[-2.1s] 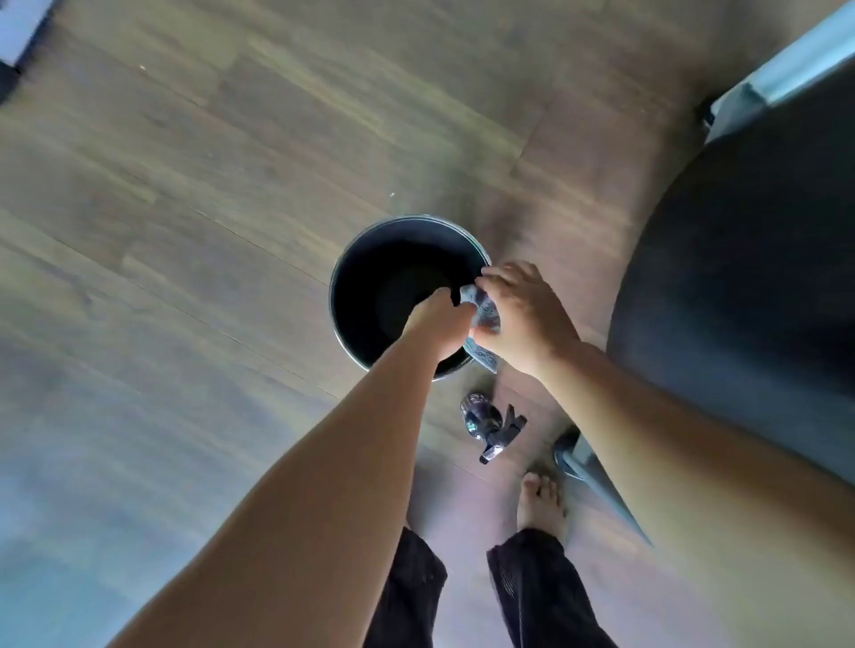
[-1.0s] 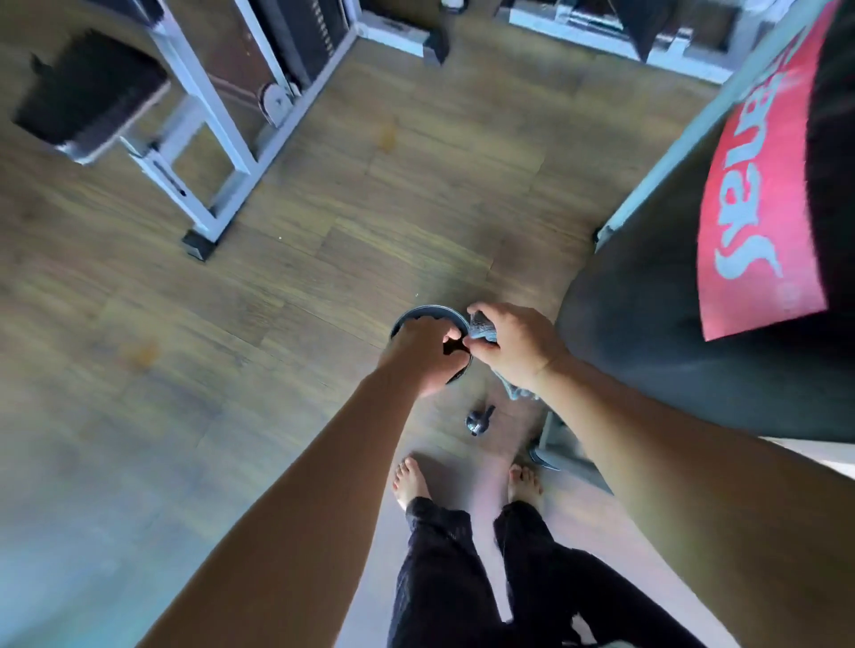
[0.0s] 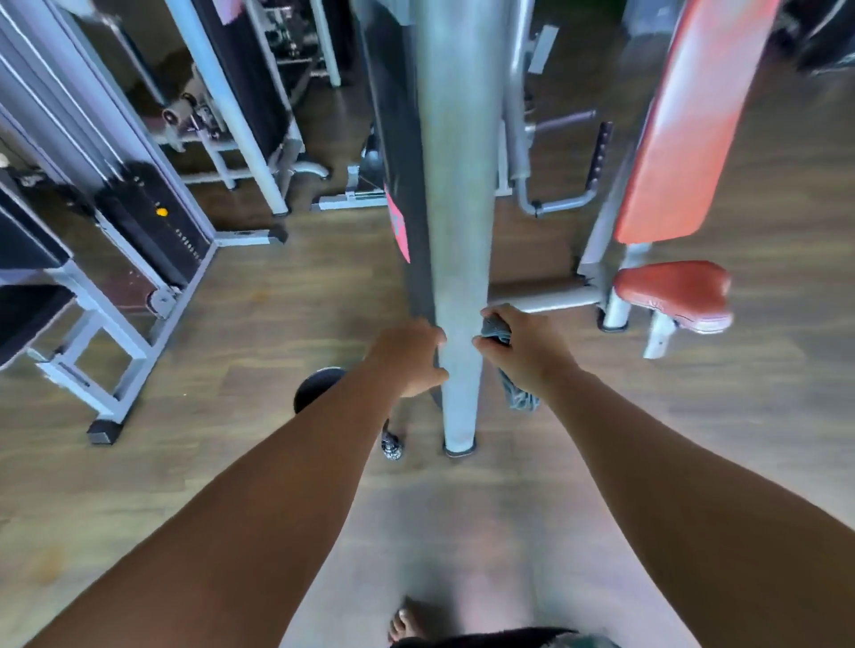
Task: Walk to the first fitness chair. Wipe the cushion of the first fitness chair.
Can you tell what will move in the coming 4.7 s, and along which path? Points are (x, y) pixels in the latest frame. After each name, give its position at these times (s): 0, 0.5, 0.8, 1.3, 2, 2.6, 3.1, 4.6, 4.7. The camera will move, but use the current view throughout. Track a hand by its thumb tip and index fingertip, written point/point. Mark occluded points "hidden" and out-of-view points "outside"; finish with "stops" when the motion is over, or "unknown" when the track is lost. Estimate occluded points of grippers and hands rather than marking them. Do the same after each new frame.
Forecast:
blue-gray cleaning rag: (509, 366) outside outside outside (752, 280) (701, 297) (690, 284) (700, 290) (690, 279)
left hand: (443, 371)/(440, 339) (841, 403)/(825, 361) outside (817, 290)/(801, 273) (707, 286)/(692, 281) (670, 293)/(662, 286) (667, 288)/(651, 280) (647, 282)/(631, 272) (648, 282)/(632, 272)
right hand: (480, 341)/(486, 321) outside outside outside (732, 270)/(729, 266) (696, 291)/(684, 282) (689, 279)/(684, 264) (697, 286)/(693, 274) (688, 273)/(683, 262)

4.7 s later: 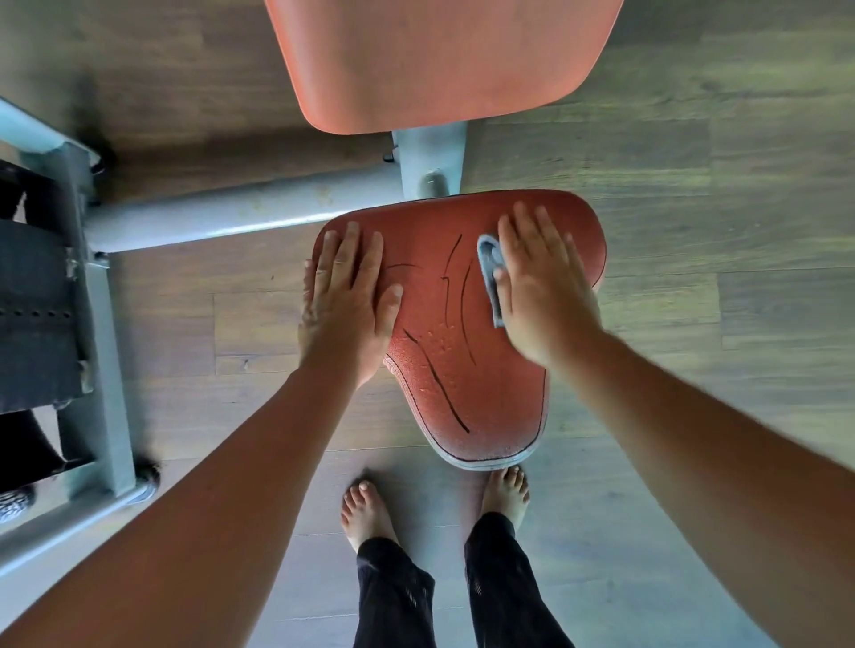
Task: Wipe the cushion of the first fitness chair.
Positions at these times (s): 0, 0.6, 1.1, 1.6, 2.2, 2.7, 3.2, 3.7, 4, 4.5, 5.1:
blue-gray cleaning rag: (508, 281) (470, 225) (456, 227) (471, 223) (503, 287) (489, 269) (399, 238) (367, 243) (361, 254) (361, 261) (378, 314)
left hand: (391, 283)/(368, 234) (389, 282)/(368, 233) (388, 282)/(368, 233) (388, 283)/(367, 235) (388, 282)/(369, 236) (389, 283)/(369, 235) (339, 310)/(307, 263) (340, 316)/(305, 270) (342, 319)/(300, 272) (362, 344)/(307, 307) (392, 376)/(330, 331)
right hand: (504, 264)/(513, 213) (461, 211)/(470, 161) (445, 211)/(454, 163) (461, 209)/(473, 162) (502, 275)/(519, 221) (485, 259)/(493, 200) (382, 227)/(378, 177) (349, 236)/(339, 189) (344, 248)/(331, 203) (344, 258)/(322, 215) (361, 314)/(331, 268)

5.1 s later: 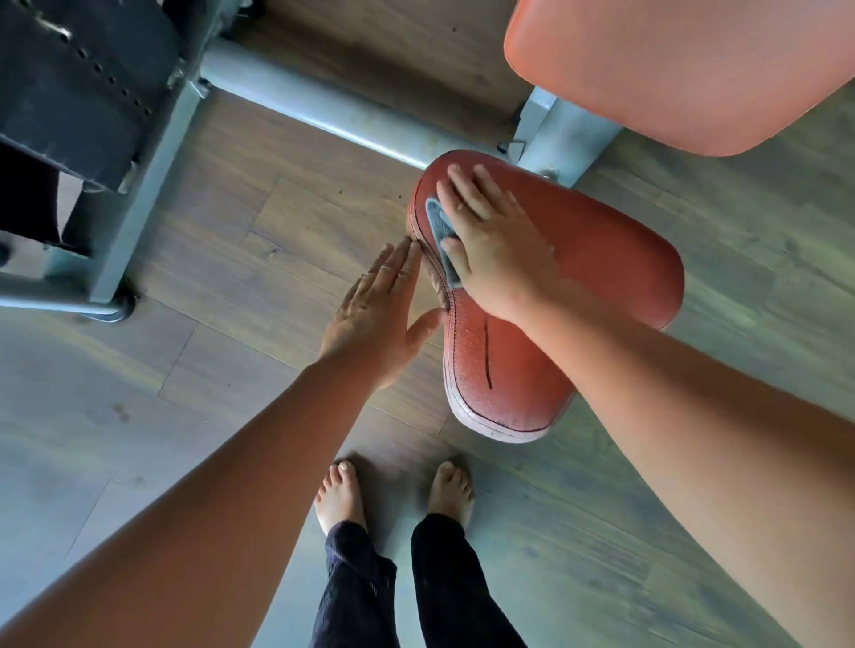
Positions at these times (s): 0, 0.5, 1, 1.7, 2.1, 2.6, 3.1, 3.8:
blue-gray cleaning rag: (461, 246) (470, 333) (479, 382) (481, 294) (481, 260) (458, 209) (476, 237) (525, 268)
left hand: (443, 306)/(410, 237) (445, 334)/(434, 278) (446, 350)/(442, 297) (447, 354)/(441, 297) (446, 345)/(440, 292) (436, 311)/(418, 251) (456, 291)/(431, 233) (466, 284)/(462, 235)
right hand: (449, 235)/(445, 182) (464, 331)/(476, 272) (474, 382)/(482, 324) (471, 281)/(483, 233) (470, 249)/(481, 200) (444, 196)/(451, 146) (465, 224)/(476, 177) (514, 260)/(528, 216)

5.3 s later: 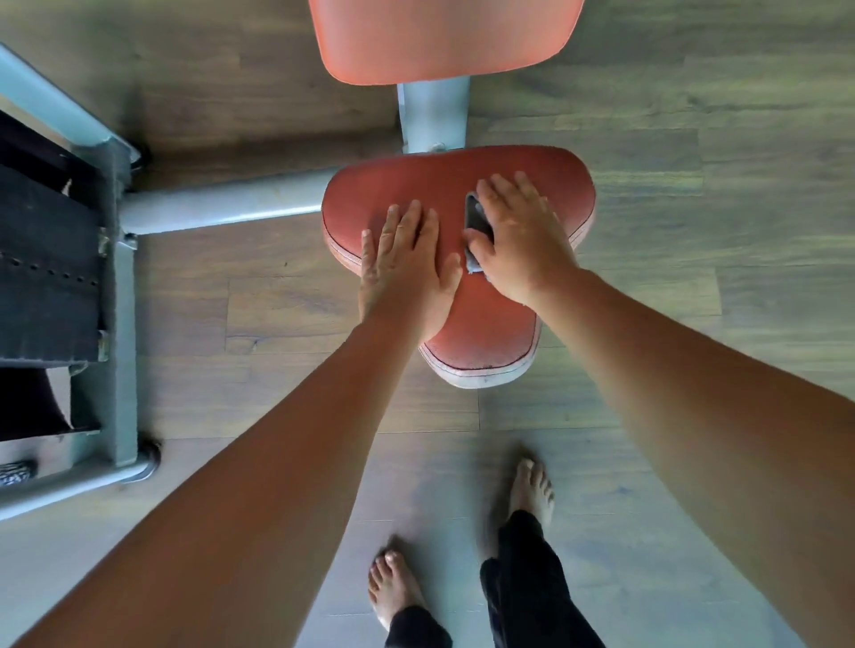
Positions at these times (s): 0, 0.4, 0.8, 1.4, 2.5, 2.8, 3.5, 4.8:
blue-gray cleaning rag: (485, 234) (487, 237) (489, 234) (562, 322) (522, 334) (554, 251) (560, 248) (536, 359)
left hand: (452, 250)/(425, 206) (451, 252)/(430, 208) (452, 245)/(437, 205) (516, 268)/(513, 227) (523, 278)/(516, 226) (526, 278)/(516, 226) (528, 280)/(520, 225) (521, 277)/(506, 238)
right hand: (469, 228)/(489, 179) (464, 237)/(486, 185) (487, 228)/(486, 230) (580, 299)/(584, 278) (547, 304)/(537, 290) (580, 235)/(605, 223) (583, 228)/(598, 210) (565, 321)/(555, 289)

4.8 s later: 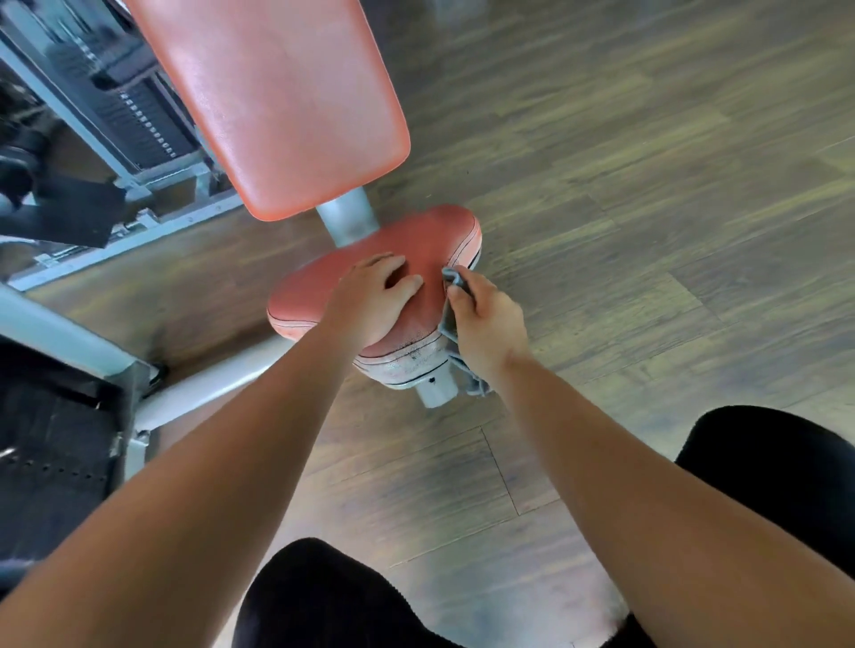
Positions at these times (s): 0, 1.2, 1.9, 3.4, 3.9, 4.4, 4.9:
blue-gray cleaning rag: (460, 333) (307, 394) (359, 370) (345, 347) (310, 332) (306, 330) (327, 338)
left hand: (420, 276)/(406, 262) (260, 369)/(293, 367) (344, 369)/(327, 364) (332, 347)/(317, 347) (306, 324)/(308, 333) (303, 322)/(307, 335) (322, 330)/(326, 337)
right hand: (458, 282)/(443, 266) (368, 324)/(343, 318) (370, 327)/(339, 316) stops

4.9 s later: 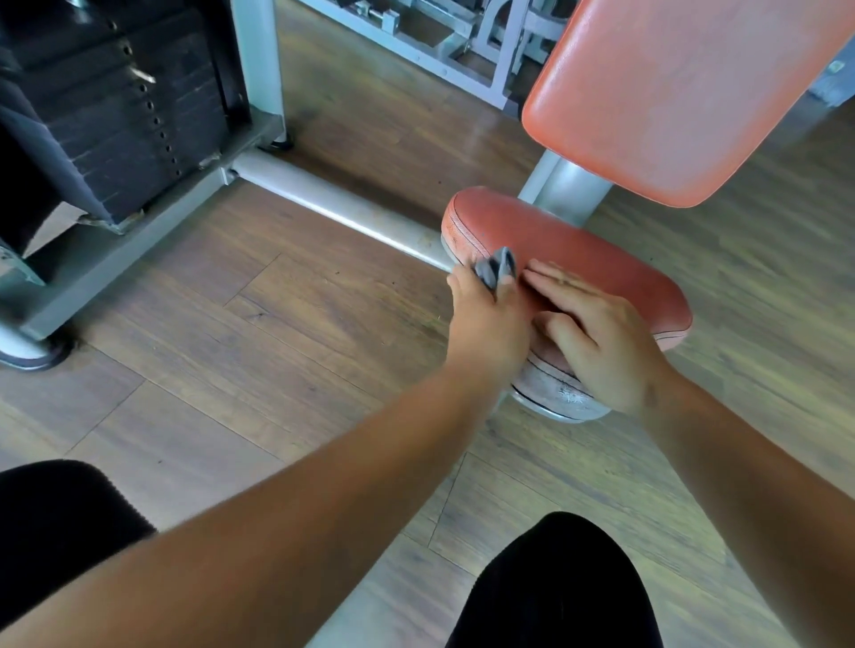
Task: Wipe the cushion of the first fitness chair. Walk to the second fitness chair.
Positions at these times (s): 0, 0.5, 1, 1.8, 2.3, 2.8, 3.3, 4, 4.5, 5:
blue-gray cleaning rag: (494, 281) (495, 337) (503, 328) (531, 245) hidden hidden hidden hidden outside outside
left hand: (505, 271)/(490, 276) (504, 308)/(477, 288) (515, 316)/(472, 290) (553, 188)/(538, 222) unknown
right hand: (547, 313)/(525, 271) (544, 313)/(523, 273) (544, 313)/(524, 275) (583, 280)/(557, 268) unknown

